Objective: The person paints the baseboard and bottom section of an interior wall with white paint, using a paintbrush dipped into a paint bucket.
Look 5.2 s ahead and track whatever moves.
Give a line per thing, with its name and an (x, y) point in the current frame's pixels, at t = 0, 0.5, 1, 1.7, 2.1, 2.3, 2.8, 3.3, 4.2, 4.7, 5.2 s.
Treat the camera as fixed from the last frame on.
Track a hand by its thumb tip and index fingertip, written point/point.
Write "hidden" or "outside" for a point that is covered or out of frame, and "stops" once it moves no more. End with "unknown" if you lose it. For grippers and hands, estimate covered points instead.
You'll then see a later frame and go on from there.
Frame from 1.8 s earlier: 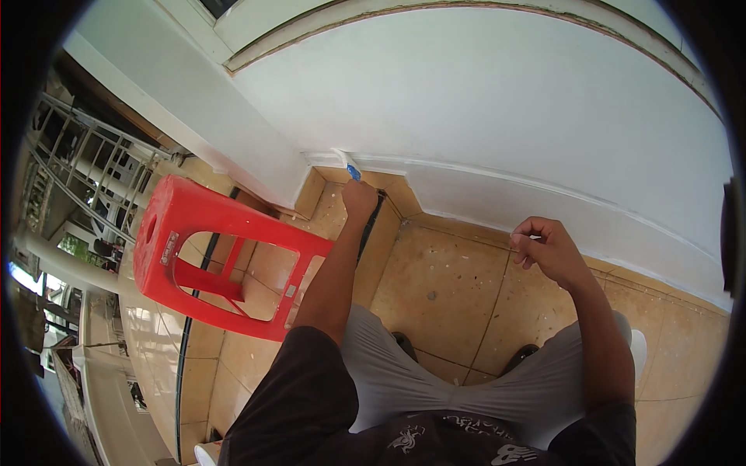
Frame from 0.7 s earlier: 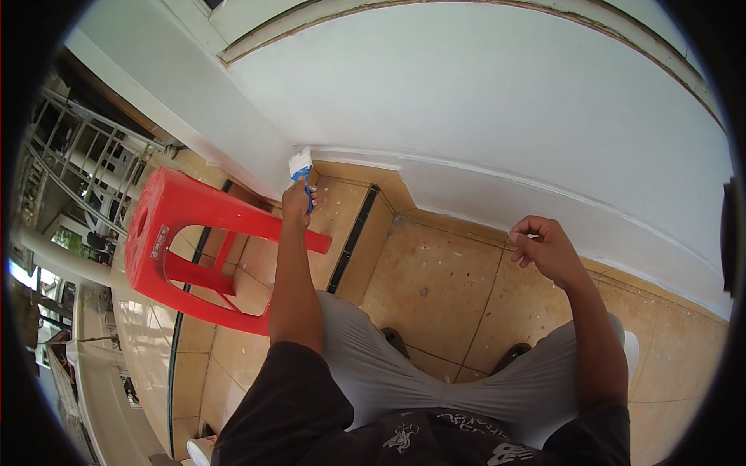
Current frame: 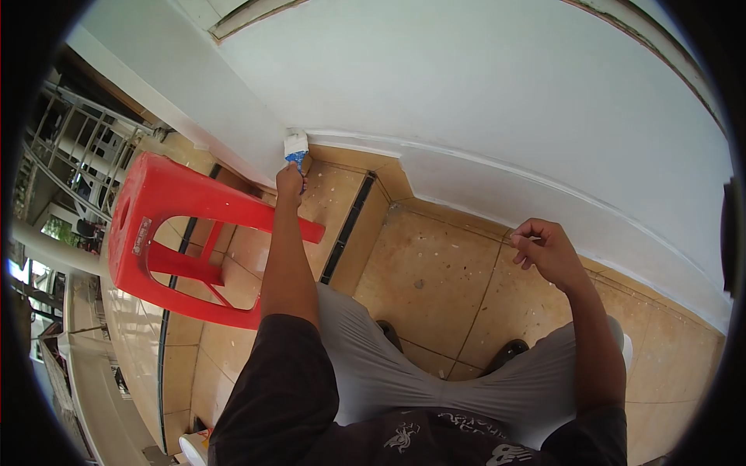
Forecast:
blue-handled paintbrush: (296, 155) (304, 156) (313, 156) (334, 161) (348, 162) (358, 163) (379, 169) (387, 171) (294, 149) (289, 162) (301, 155)
left hand: (293, 161)/(302, 169) (302, 159)/(310, 169) (310, 161)/(314, 170) (329, 165)/(332, 174) (342, 167)/(346, 177) (351, 170)/(355, 179) (375, 174)/(377, 186) (381, 178)/(381, 189) (301, 164)/(296, 170) (301, 169)/(289, 177) (317, 161)/(316, 168)

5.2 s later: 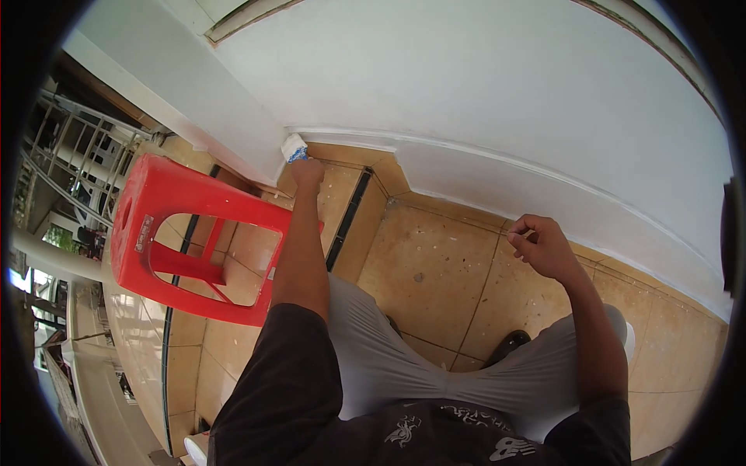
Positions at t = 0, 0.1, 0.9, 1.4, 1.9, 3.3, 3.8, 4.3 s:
blue-handled paintbrush: (298, 153) (301, 152) (326, 151) (348, 154) (368, 158) (349, 169) (359, 160) (356, 156)
left hand: (314, 158)/(313, 165) (317, 158)/(319, 165) (341, 163)/(340, 169) (363, 169)/(359, 175) (380, 170)/(373, 177) (338, 184)/(339, 171) (348, 174)/(346, 162) (344, 169)/(341, 158)
right hand: (512, 237)/(515, 240) (512, 237)/(515, 239) (514, 240)/(517, 241) (514, 241)/(516, 242) (514, 240)/(517, 241) (494, 242)/(496, 241) (508, 244)/(510, 243) (510, 246)/(512, 244)

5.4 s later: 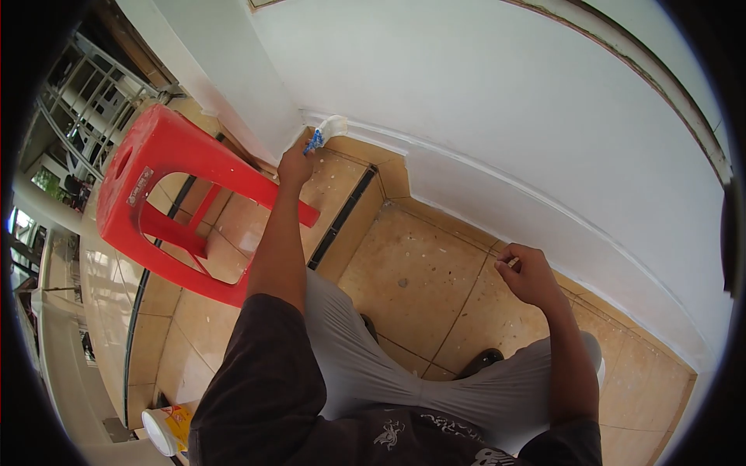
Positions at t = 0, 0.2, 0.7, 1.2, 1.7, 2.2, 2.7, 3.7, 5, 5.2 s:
blue-handled paintbrush: (317, 139) (311, 137) (301, 132) (297, 131) (295, 129) (308, 126) (315, 127) (323, 136) (330, 122) (307, 119)
left hand: (313, 149)/(309, 140) (307, 148)/(302, 140) (300, 144)/(294, 141) (303, 145)/(292, 144) (301, 147)/(290, 142) (313, 144)/(304, 138) (320, 145)/(314, 137) (313, 147)/(313, 140) (320, 134)/(318, 126) (297, 135)/(298, 126)

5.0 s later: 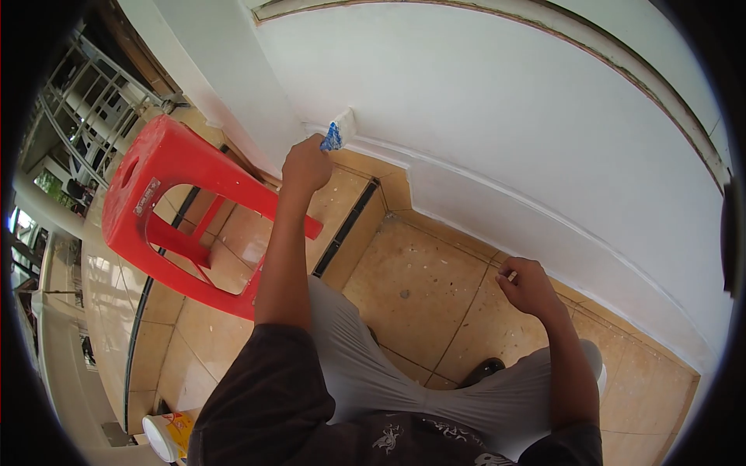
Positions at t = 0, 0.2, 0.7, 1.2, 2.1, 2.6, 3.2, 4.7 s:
blue-handled paintbrush: (333, 136) (310, 132) (291, 132) (319, 135) (420, 178) (450, 229) (440, 185) (444, 194)
left hand: (324, 149)/(322, 140) (301, 148)/(302, 139) (291, 151)/(287, 146) (320, 153)/(317, 148) (400, 194)/(400, 188) (433, 232)/(432, 225) (420, 196)/(424, 185) (427, 211)/(425, 203)
right hand: (501, 277)/(504, 276) (503, 278)/(507, 276) (500, 279)/(504, 277) (498, 278)/(502, 278) (503, 282)/(506, 281) (498, 300)/(500, 291) (502, 300)/(503, 290) (507, 299)/(506, 294)

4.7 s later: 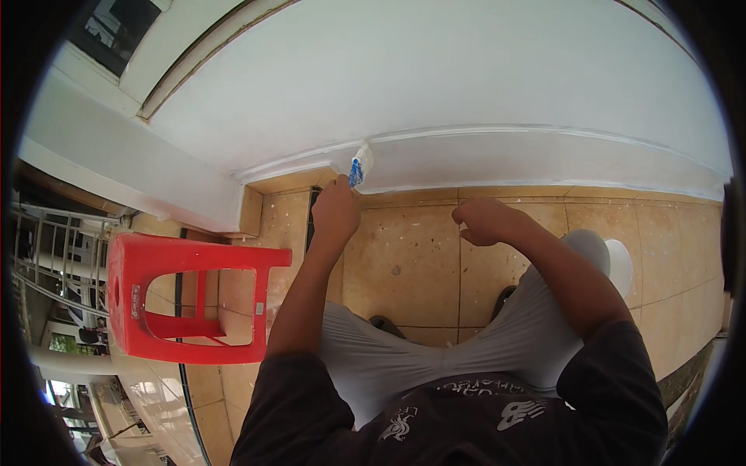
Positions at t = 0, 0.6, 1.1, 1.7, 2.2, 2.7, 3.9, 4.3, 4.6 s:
blue-handled paintbrush: (357, 170) (410, 178) (406, 177) (401, 171) (391, 164) (407, 166) (437, 179) (454, 177) (473, 181)
left hand: (351, 193)/(346, 187) (401, 190)/(401, 188) (400, 192)/(407, 193) (396, 193)/(405, 188) (389, 185)/(396, 186) (396, 185)/(409, 192) (449, 220)/(449, 206) (374, 223)/(379, 201) (311, 254)/(312, 255)
right hand: (469, 229)/(468, 225) (471, 241)/(418, 208) unknown

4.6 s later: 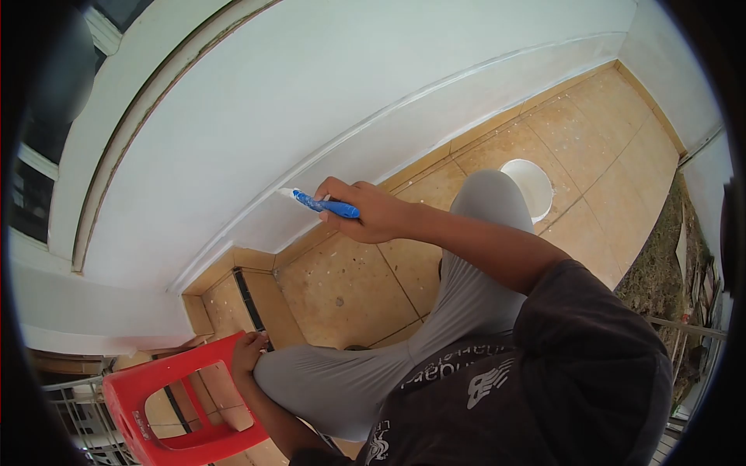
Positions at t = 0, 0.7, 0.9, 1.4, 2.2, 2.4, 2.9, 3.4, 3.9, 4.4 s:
blue-handled paintbrush: (310, 202) (559, 152) (531, 179) (543, 177) (549, 186) (554, 193) (564, 195) (568, 196) (561, 178) (536, 82)
left hand: (252, 324)/(255, 325) (250, 333)/(254, 334) (252, 332)/(254, 330) (281, 249)/(273, 214) (329, 212)/(335, 187) (336, 208)/(340, 185) (338, 205)/(347, 183) (343, 208)/(347, 186) (348, 213)/(348, 191) (327, 227)/(327, 204)
right hand: (326, 217)/(322, 201) (564, 137)/(566, 144) (533, 171)/(537, 172) (549, 168)/(551, 174) (558, 176)/(558, 181) (562, 181)/(563, 188) (575, 183)/(575, 192) (586, 191)/(582, 195) (578, 183)/(571, 180) (551, 93)/(547, 91)

